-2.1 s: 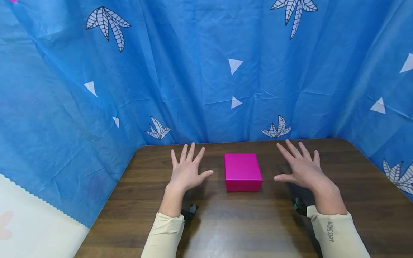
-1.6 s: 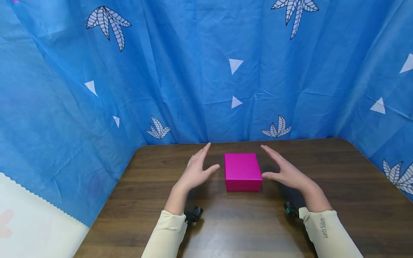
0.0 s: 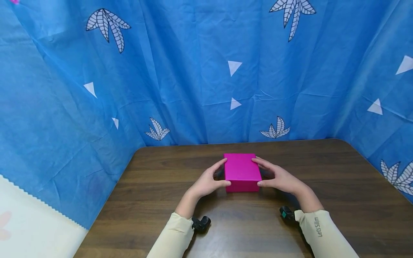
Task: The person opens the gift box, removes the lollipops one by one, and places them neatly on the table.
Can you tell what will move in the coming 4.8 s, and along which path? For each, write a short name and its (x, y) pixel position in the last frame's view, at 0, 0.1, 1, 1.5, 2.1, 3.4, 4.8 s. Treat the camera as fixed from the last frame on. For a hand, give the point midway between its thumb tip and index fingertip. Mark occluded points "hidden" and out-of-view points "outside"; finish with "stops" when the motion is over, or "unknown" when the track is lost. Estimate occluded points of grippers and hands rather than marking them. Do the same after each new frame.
pink gift box lid: (242, 168) (242, 167) (242, 163) (243, 160) (242, 157) (236, 149) (208, 152)
left hand: (229, 171) (229, 170) (229, 165) (228, 163) (226, 158) (215, 151) (190, 148)
right hand: (256, 172) (256, 172) (256, 166) (257, 165) (256, 160) (252, 154) (224, 150)

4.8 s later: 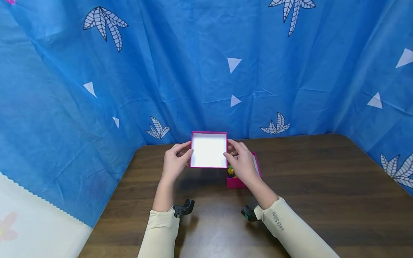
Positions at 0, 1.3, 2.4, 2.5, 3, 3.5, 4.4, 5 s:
pink gift box lid: (209, 150) (195, 170) stops
left hand: (190, 146) (180, 166) (180, 170) (179, 169) (189, 147) (228, 162) (232, 168) (233, 168)
right hand: (225, 148) (207, 179) (205, 179) (205, 179) (208, 172) (240, 156) (249, 156) (243, 160)

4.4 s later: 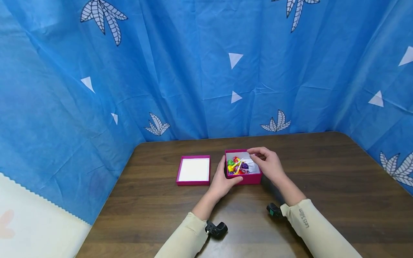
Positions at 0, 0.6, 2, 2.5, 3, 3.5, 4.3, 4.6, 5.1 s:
yellow lollipop: (233, 166) (233, 166) (235, 163) (246, 151) (261, 148) (271, 150) (274, 157) stops
right hand: (250, 154) (244, 157) (243, 153) (260, 142) (279, 142) (287, 151) (287, 163) (283, 167) (276, 167)

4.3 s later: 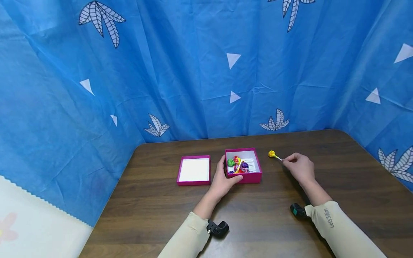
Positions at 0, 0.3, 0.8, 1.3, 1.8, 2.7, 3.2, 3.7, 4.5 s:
right hand: (286, 162) (283, 165) (276, 166) (275, 165) (276, 161) (245, 158) (236, 171) (236, 176) (235, 177)

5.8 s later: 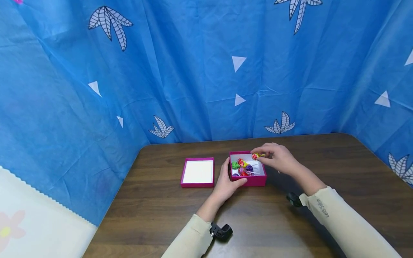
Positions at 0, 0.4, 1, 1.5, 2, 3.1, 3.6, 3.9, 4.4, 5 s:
yellow and red lollipop: (257, 157) (270, 153) (284, 156) (286, 160) stops
right hand: (255, 157) (268, 151) (286, 152) (288, 157) (288, 159) (286, 159) (287, 158) (287, 158) (288, 156) (275, 148)

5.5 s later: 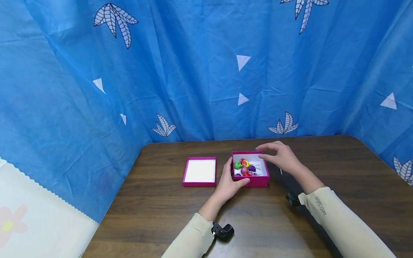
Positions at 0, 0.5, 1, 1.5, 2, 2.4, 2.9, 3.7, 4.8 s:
yellow and red lollipop: (247, 164) (247, 164) (246, 164) (245, 163) (245, 164) (245, 163) (246, 158) (263, 148) (299, 155)
right hand: (259, 153) (249, 162) (245, 164) (245, 165) (245, 165) (246, 164) (247, 159) (262, 146) (300, 151)

